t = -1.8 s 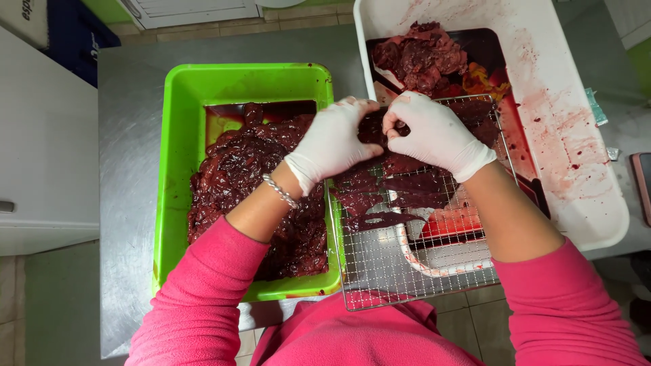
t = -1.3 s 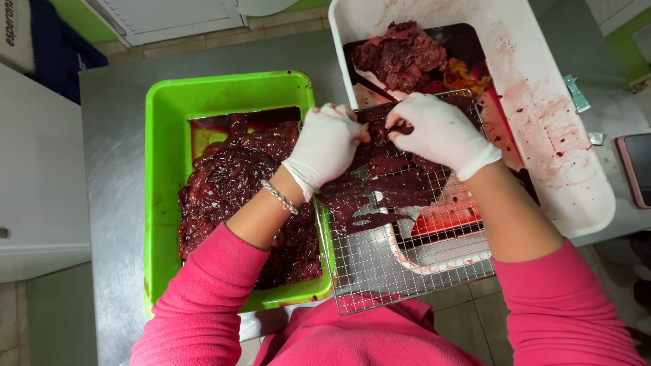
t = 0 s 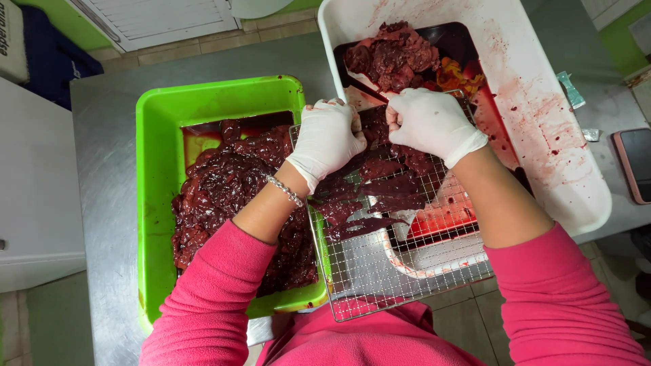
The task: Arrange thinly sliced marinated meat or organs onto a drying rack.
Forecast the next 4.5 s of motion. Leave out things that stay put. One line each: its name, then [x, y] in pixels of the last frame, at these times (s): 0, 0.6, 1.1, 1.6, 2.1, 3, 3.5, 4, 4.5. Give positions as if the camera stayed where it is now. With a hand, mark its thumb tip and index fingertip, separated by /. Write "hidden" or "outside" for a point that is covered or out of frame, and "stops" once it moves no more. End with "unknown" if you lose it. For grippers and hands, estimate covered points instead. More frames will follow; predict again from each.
dark red meat slice: [374, 127] [376, 123] [367, 133] [469, 137] [439, 189] [404, 187] stops
left hand: [359, 141]/[352, 134] [358, 129]/[348, 121] [371, 112]/[367, 113] [463, 147]/[467, 127] [428, 182]/[425, 173] [335, 94]/[329, 90] [213, 184]/[214, 170] [266, 177]/[270, 166] [255, 180]/[247, 170]
right hand: [394, 132]/[397, 123] [403, 130]/[407, 121] [374, 127]/[365, 110] [472, 138]/[476, 129] [450, 196]/[455, 191] [487, 198]/[498, 201] [458, 209]/[462, 209] [445, 223]/[445, 220] [430, 229]/[431, 226]

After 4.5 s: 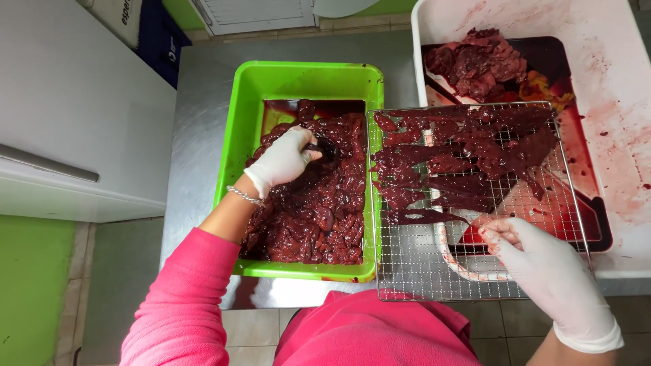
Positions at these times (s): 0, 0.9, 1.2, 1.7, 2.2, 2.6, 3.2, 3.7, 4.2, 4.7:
dark purple meat strip: [313, 148] [374, 185] [396, 219] [403, 234] stops
small dark purple meat strip: hidden [352, 174] [355, 179] [360, 187] [364, 194] [382, 198] [414, 217] [406, 223] [430, 224] [450, 237]
left hand: [319, 155]/[313, 145] [367, 180]/[366, 179] [381, 221]/[382, 218] [380, 215]/[381, 219] [360, 179]/[375, 171] [371, 191]/[383, 172] [390, 212]/[402, 203] [396, 228]/[396, 214] [415, 255]/[420, 224] [424, 213]/[451, 203]
right hand: [486, 232]/[487, 230] [385, 189]/[381, 187] [410, 220]/[410, 218] [423, 236]/[434, 229] [410, 222]/[422, 207] [399, 219]/[391, 215] [432, 231]/[429, 221] [418, 236]/[414, 227] [423, 236]/[424, 225] [469, 247]/[462, 234]

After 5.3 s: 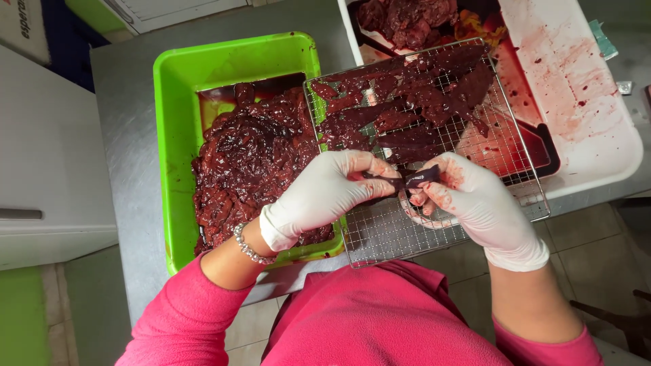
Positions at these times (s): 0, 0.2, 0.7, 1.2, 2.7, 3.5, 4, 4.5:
small dark purple meat strip: [412, 180] [409, 176] [421, 173] [430, 176] [375, 213] [369, 214] stops
left hand: [388, 189]/[396, 181] [391, 176]/[388, 174] [401, 161]/[392, 155] [419, 188]/[416, 170] [365, 215]/[353, 208] [250, 207]/[244, 193] [285, 195]/[288, 187] [253, 152]/[280, 160]
right hand: [427, 188]/[419, 182] [417, 183]/[410, 180] [440, 169]/[429, 165] [441, 182]/[429, 173] [397, 213]/[391, 205] [408, 186]/[398, 171] [396, 189]/[391, 174] [312, 191]/[311, 155]

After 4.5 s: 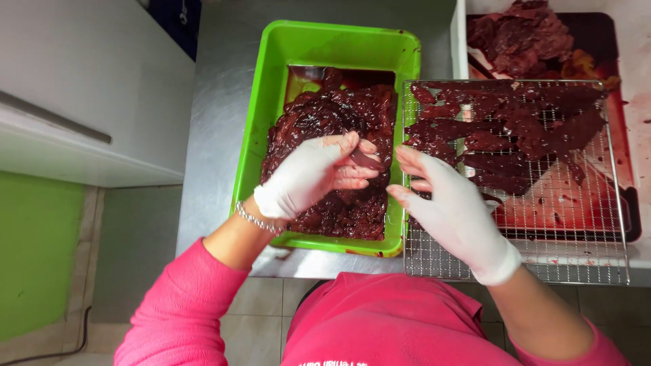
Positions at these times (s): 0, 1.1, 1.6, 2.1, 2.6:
short reddish meat slice: [367, 161] [604, 176] [607, 166] [599, 171] [598, 167]
left hand: [350, 135]/[369, 150] [597, 150]/[600, 150] [594, 108]/[593, 110] [609, 153]/[596, 135] [606, 152]/[595, 134]
right hand: [396, 188]/[401, 153] [606, 186]/[619, 180] [603, 188]/[613, 184] stops

